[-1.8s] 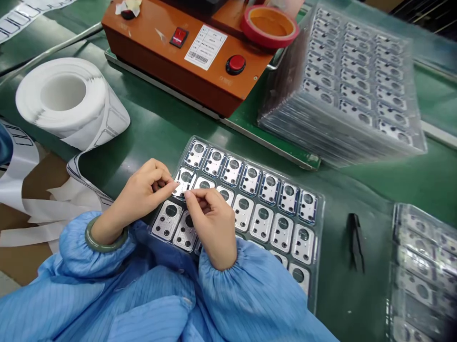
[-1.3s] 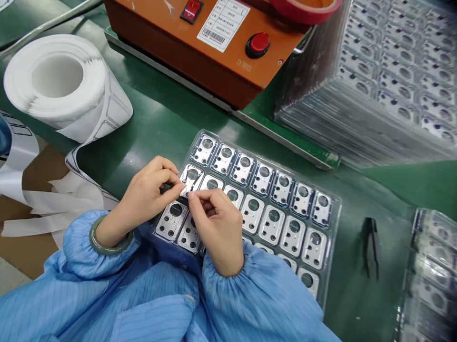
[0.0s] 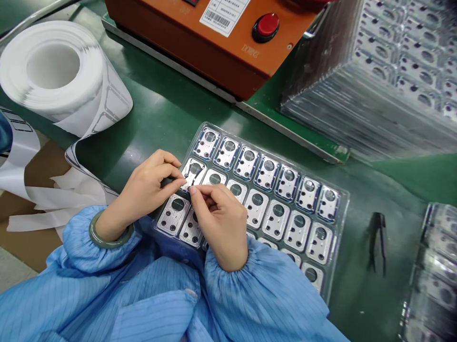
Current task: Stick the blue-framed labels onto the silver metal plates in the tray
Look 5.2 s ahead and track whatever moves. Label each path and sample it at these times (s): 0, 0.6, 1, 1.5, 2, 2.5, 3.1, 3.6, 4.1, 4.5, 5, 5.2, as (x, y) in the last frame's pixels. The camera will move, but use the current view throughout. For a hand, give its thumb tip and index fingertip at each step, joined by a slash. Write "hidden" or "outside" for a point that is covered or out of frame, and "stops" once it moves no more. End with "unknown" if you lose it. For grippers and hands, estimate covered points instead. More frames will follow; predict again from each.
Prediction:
silver metal plate: (193, 173) (193, 173) (193, 173) (193, 173) (203, 172) (205, 175) (201, 180) (196, 186) (192, 191) (190, 191) (187, 197) (185, 199)
blue-framed label: (193, 175) (192, 175) (192, 175) (193, 176) (206, 176) (208, 179) (204, 185) (199, 191) (195, 195) (193, 197) (189, 201) (187, 203)
left hand: (182, 179)/(180, 180) (179, 180)/(181, 180) (177, 182)/(180, 180) (177, 182)/(181, 180) (173, 196)/(185, 185) (189, 189)/(195, 180) (192, 195)/(190, 193) (188, 196)/(184, 200) (184, 189)/(184, 190) (179, 192)/(190, 178) (175, 191)/(183, 189) (171, 191)/(178, 191)
right hand: (196, 188)/(190, 195) (197, 190)/(192, 195) (195, 191)/(192, 196) (196, 189)/(193, 192) (210, 199)/(210, 195) (213, 204)/(214, 202) (210, 207)/(208, 208) (207, 214)/(204, 217) (205, 217)/(201, 219) (201, 220)/(198, 223) (201, 221)/(196, 226) (198, 223)/(195, 229)

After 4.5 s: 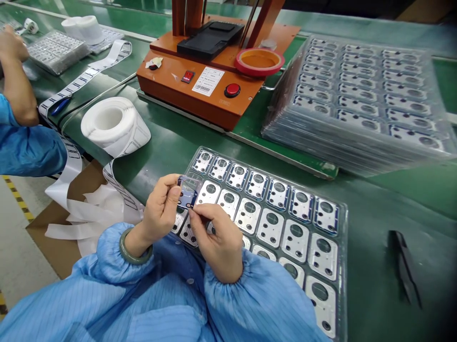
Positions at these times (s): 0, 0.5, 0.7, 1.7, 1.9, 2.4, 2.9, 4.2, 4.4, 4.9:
silver metal plate: (187, 192) (184, 195) (183, 198) (181, 201) (180, 200) (183, 198) (182, 198) (204, 229) (203, 227) (192, 210)
blue-framed label: (187, 193) (184, 195) (183, 198) (181, 201) (180, 200) (184, 198) (183, 198) (203, 229) (202, 227) (192, 210)
left hand: (177, 189)/(185, 179) (174, 187)/(180, 186) (172, 187)/(177, 189) (171, 188)/(177, 185) (170, 186)/(175, 185) (176, 184)/(180, 185) (174, 182)/(178, 184) (204, 211)/(204, 216) (202, 209)/(204, 211) (199, 205)/(199, 206)
right hand: (194, 212)/(190, 212) (193, 213)/(189, 214) (191, 214)/(188, 216) (189, 218)/(185, 221) (189, 219)/(184, 217) (193, 223)/(190, 210) (196, 212)/(190, 214) (214, 212)/(208, 226) (212, 211)/(206, 226) (196, 213)/(195, 224)

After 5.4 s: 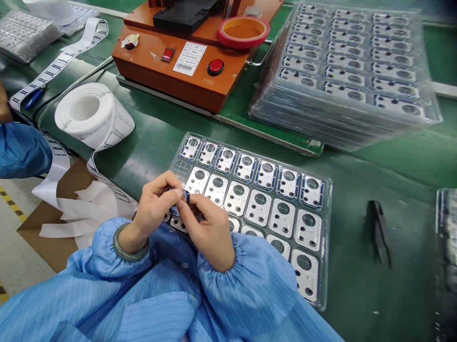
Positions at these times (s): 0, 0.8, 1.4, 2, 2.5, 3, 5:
silver metal plate: (179, 201) (178, 197) (172, 189) (179, 174) (182, 172) stops
blue-framed label: (179, 201) (178, 197) (172, 189) (179, 174) (182, 172) stops
left hand: (179, 189)/(178, 196) (171, 177)/(179, 182) (162, 171)/(169, 177) (184, 163)/(182, 161) (177, 186)/(186, 180) (177, 187)/(184, 183) (96, 156)/(96, 150)
right hand: (179, 200)/(181, 214) (184, 195)/(181, 205) (180, 209)/(178, 209) (190, 197)/(184, 199) (196, 199)/(188, 198) (265, 274)/(259, 260) unknown

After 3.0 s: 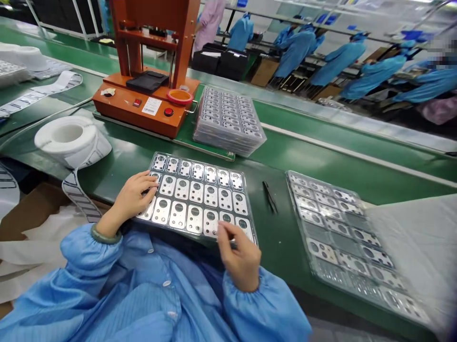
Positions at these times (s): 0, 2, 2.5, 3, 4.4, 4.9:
blue-framed label: hidden (78, 176) (77, 180) (143, 185) (171, 181) (171, 183)
left hand: (155, 189)/(160, 186) (77, 170)/(76, 166) (57, 164)/(58, 166) (123, 185)/(132, 180) (166, 180)/(167, 179) (167, 184)/(168, 185)

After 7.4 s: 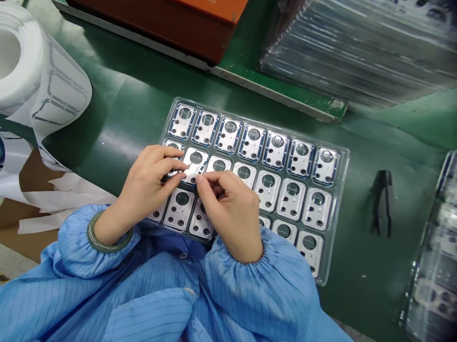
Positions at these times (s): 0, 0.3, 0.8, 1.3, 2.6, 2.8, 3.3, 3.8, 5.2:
silver metal plate: (194, 165) (194, 165) (194, 165) (194, 165) (230, 180) (231, 180) (227, 184) (213, 193) (206, 203)
blue-framed label: (194, 167) (194, 167) (194, 166) (195, 167) (229, 180) (230, 180) (226, 184) (212, 193) (206, 203)
left hand: (182, 172)/(187, 169) (181, 171)/(187, 169) (181, 172)/(186, 168) (182, 171)/(185, 168) (213, 190)/(216, 176) (213, 193)/(219, 179) (212, 191)/(215, 185) (204, 188)/(211, 181) (197, 184)/(204, 186)
right hand: (202, 177)/(199, 185) (203, 176)/(199, 185) (200, 178)/(200, 188) (196, 181)/(199, 184) (228, 199)/(235, 202) (228, 200)/(234, 203) (223, 205)/(228, 209) (218, 213)/(221, 218) (228, 220)/(214, 224)

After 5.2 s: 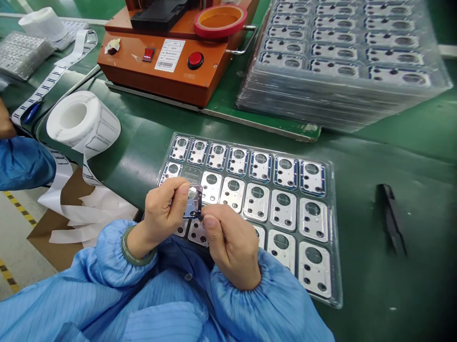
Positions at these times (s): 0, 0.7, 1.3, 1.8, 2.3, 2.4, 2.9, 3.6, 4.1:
silver metal plate: (191, 201) (197, 206) (192, 205) (203, 222) (207, 226) (207, 228) (207, 230) (198, 226) (195, 229)
blue-framed label: (192, 201) (197, 206) (193, 205) (203, 222) (207, 226) (207, 228) (207, 230) (198, 226) (195, 229)
left hand: (185, 187)/(191, 189) (192, 187)/(195, 193) (186, 186)/(189, 195) (200, 202)/(203, 209) (206, 208)/(209, 214) (207, 208)/(210, 216) (208, 205)/(210, 215) (204, 212)/(205, 213) (188, 212)/(192, 217)
right hand: (208, 215)/(199, 219) (207, 217)/(203, 215) (199, 217)/(199, 229) (212, 214)/(208, 225) (221, 211)/(209, 224) (222, 211)/(210, 225) (216, 211)/(211, 230) (201, 216)/(213, 241) (197, 218)/(208, 240)

